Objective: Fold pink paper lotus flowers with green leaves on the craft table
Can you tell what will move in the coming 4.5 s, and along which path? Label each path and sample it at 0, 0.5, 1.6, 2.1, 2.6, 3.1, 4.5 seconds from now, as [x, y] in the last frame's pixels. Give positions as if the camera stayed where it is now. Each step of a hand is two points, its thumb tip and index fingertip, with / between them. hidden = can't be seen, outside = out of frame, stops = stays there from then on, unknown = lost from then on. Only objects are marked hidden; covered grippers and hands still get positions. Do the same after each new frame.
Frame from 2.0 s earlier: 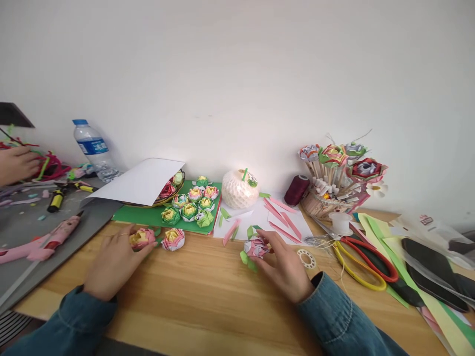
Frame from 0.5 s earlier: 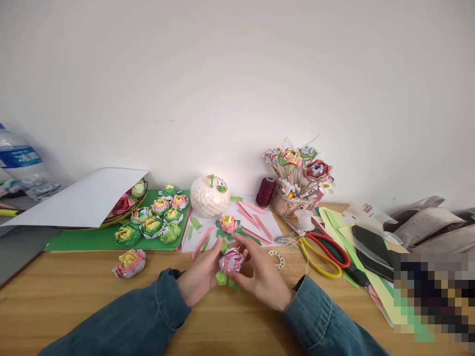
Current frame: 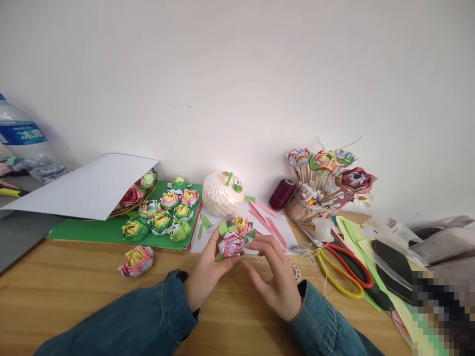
pink and white paper lotus with light green leaves: [232, 244] [235, 254] [238, 265] stops
left hand: [241, 252]/[231, 221] [237, 264]/[235, 231] [237, 259]/[231, 246] [243, 260]/[232, 244] stops
right hand: [247, 262]/[244, 245] [249, 261]/[245, 255] [249, 268]/[246, 275] stops

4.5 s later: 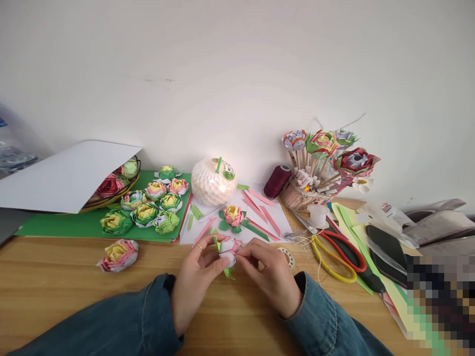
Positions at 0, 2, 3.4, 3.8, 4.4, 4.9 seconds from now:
pink and white paper lotus with light green leaves: [228, 252] [229, 252] [254, 259] [266, 258] [271, 258] [259, 251]
right hand: [237, 254]/[236, 264] [235, 260]/[240, 264] [263, 266]/[254, 257] [274, 273]/[266, 262] [293, 258]/[288, 256] [279, 260]/[275, 258]

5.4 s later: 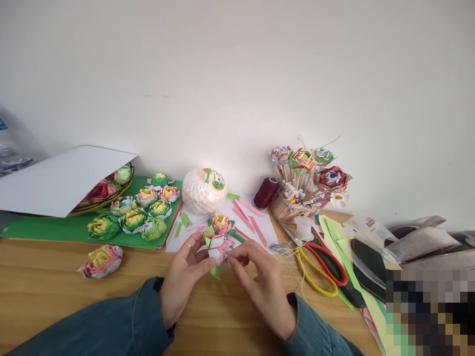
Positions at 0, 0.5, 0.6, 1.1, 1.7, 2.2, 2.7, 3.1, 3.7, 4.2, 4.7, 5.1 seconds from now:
pink and white paper lotus with light green leaves: [218, 249] [221, 254] [222, 254] [223, 256] stops
left hand: [217, 252]/[210, 234] [222, 260]/[216, 239] [222, 260]/[216, 239] [224, 257]/[218, 239] [224, 257]/[220, 241] [225, 260]/[221, 242] [227, 259]/[222, 242] [224, 258]/[220, 242] [226, 263]/[222, 245] [226, 260]/[221, 245] [225, 261]/[220, 244] [224, 264]/[219, 246]
right hand: [233, 258]/[228, 261] [233, 263]/[232, 267] [233, 263]/[231, 266] [235, 262]/[233, 267] [237, 265]/[229, 264] [236, 261]/[233, 282] [236, 272]/[226, 264] [230, 267]/[225, 270] [233, 267]/[228, 273] [240, 268]/[231, 269] [236, 274]/[229, 265] [230, 269]/[229, 270]

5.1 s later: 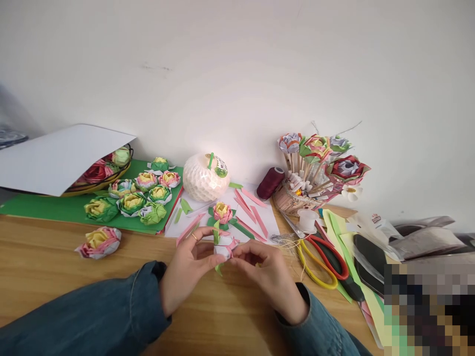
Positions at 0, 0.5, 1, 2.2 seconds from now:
left hand: [226, 252]/[220, 234] [228, 256]/[223, 235] [228, 255]/[224, 235] [222, 241]/[217, 225]
right hand: [231, 258]/[230, 259] [233, 257]/[235, 264] [239, 258]/[236, 267] [241, 265]/[229, 246]

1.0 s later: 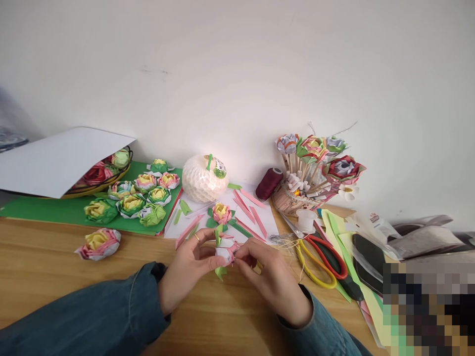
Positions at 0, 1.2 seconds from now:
pink and white paper lotus with light green leaves: [226, 251] [221, 240]
left hand: [226, 255]/[223, 235] [220, 241]/[216, 225]
right hand: [238, 258]/[235, 267] [240, 264]/[227, 245]

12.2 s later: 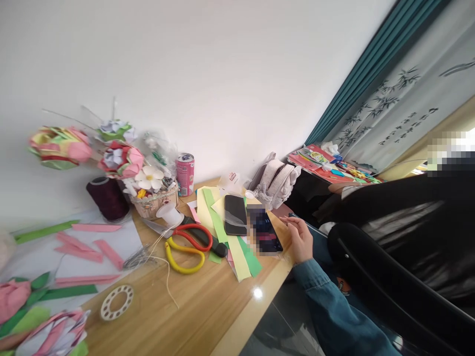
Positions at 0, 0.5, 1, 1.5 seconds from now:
right hand: [289, 222]/[287, 220] [213, 282]/[205, 278] outside outside

